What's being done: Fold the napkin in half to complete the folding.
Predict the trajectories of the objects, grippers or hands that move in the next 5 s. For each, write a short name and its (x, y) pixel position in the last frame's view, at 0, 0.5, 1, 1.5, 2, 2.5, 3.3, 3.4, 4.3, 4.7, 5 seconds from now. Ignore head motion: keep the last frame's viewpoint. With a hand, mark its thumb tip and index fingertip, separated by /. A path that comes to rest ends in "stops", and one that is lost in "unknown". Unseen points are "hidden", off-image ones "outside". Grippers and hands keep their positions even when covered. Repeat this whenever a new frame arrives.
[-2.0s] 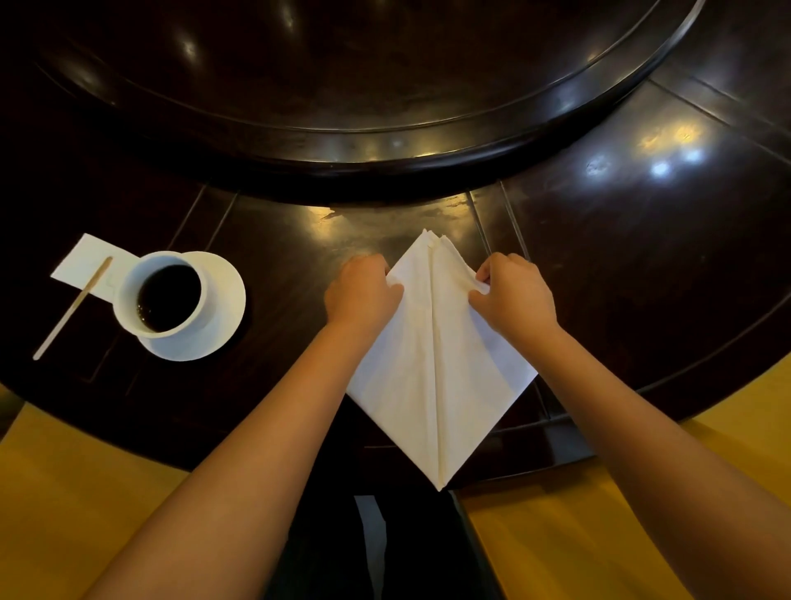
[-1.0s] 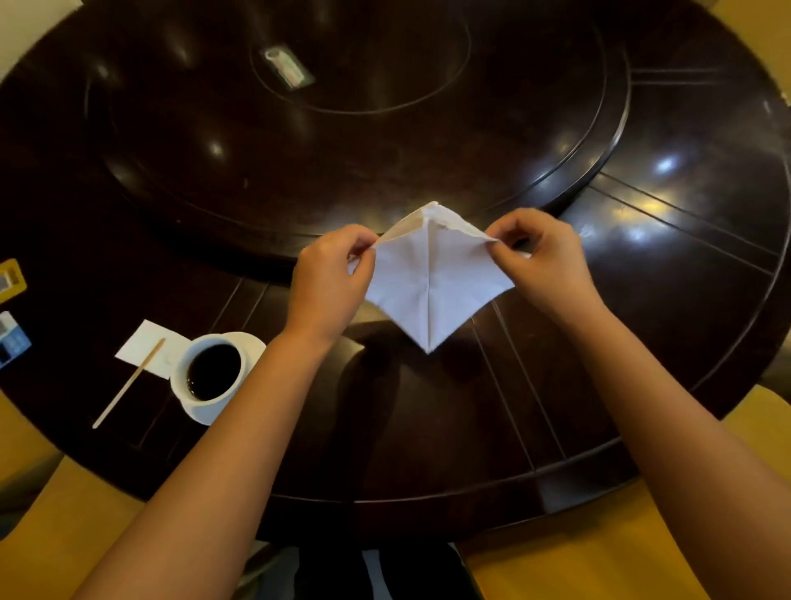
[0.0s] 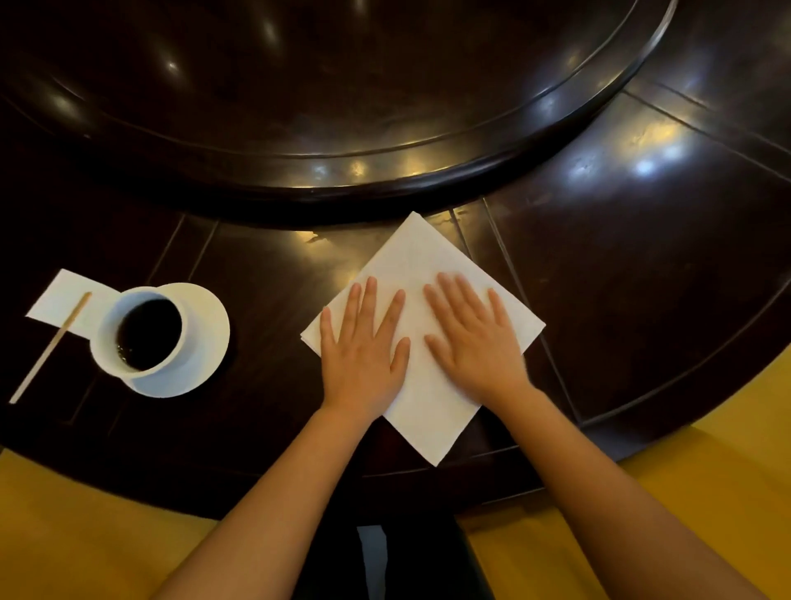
white cloth napkin: (420, 332) (421, 339) (422, 328) (414, 334) (423, 330) (423, 330) (404, 329) (406, 326) (416, 321) stops
left hand: (403, 338)/(391, 288) (402, 339)/(370, 285) (423, 398)/(433, 344) (413, 460)/(445, 409) (391, 417)/(405, 378) (363, 380)/(377, 371) (334, 343)/(338, 332) (339, 332)/(342, 322) (396, 315)/(392, 272) (429, 319)/(422, 271) (426, 314)/(418, 269)
right hand: (431, 331)/(435, 283) (401, 305)/(384, 264) (399, 266)/(393, 218) (411, 248)/(431, 200) (477, 412)/(464, 376) (486, 370)/(474, 367) (467, 342)/(467, 336) (466, 333)/(467, 332) (470, 314)/(488, 331) (500, 337)/(510, 340) (508, 332)/(519, 314)

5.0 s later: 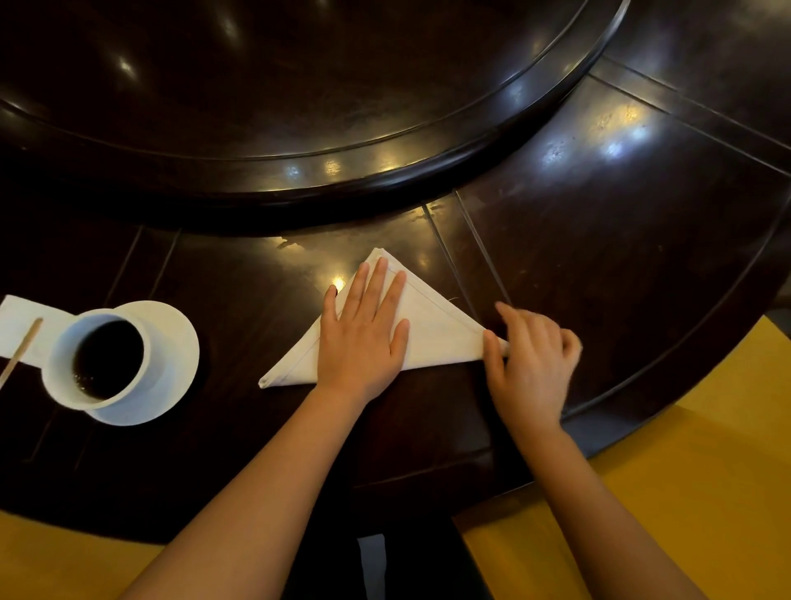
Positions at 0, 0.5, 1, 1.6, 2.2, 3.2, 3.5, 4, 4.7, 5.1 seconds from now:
white cloth napkin: (393, 329) (398, 329) (387, 327) (372, 323) (367, 330) (379, 325) (364, 341) (349, 353) (348, 350) (352, 362)
left hand: (404, 316)/(394, 270) (396, 315)/(392, 270) (361, 326)/(357, 277) (317, 442)/(315, 389) (368, 348)/(339, 290) (387, 338)/(346, 282) (313, 283)/(325, 274) (323, 259)/(334, 286) (324, 288)/(323, 293) (344, 291)/(330, 247)
right hand: (488, 329)/(498, 309) (465, 342)/(497, 302) (371, 328)/(373, 284) (368, 336)/(351, 290) (379, 328)/(369, 276) (430, 289)/(427, 279) (425, 289)/(425, 282) (351, 390)/(351, 383) (346, 396)/(346, 365) (366, 380)/(370, 323)

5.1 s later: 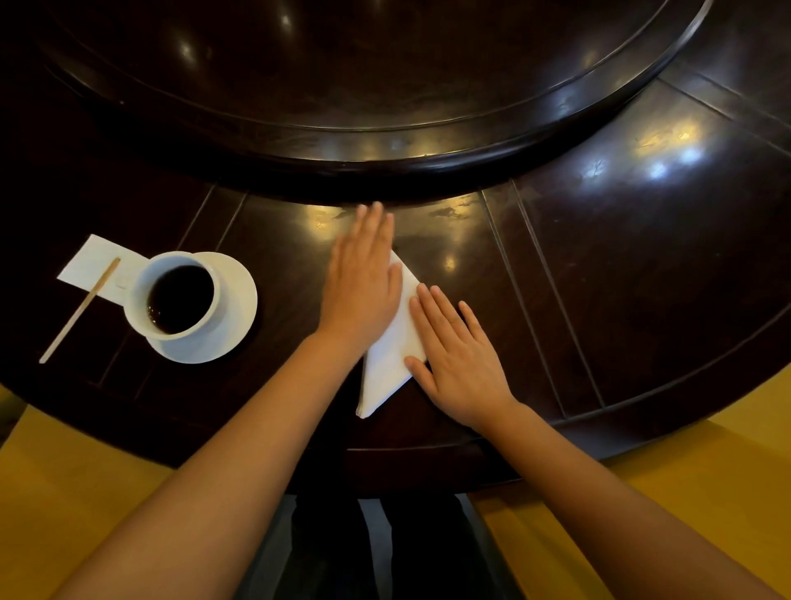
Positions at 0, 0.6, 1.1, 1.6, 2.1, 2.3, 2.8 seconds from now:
white cloth napkin: (398, 332) (399, 321) (397, 328) (391, 325) (329, 308) (312, 304) (305, 300)
left hand: (398, 262)/(389, 219) (391, 357)/(381, 309) (382, 395)/(379, 345) (423, 422)/(402, 366) (356, 399)/(339, 348) (339, 394)/(321, 342) (329, 392)/(314, 340)
right hand: (409, 350)/(419, 297) (418, 347)/(420, 298) (417, 363)/(421, 311) (415, 368)/(395, 333) (353, 350)/(334, 316) (334, 348)/(317, 313) (326, 347)/(313, 311)

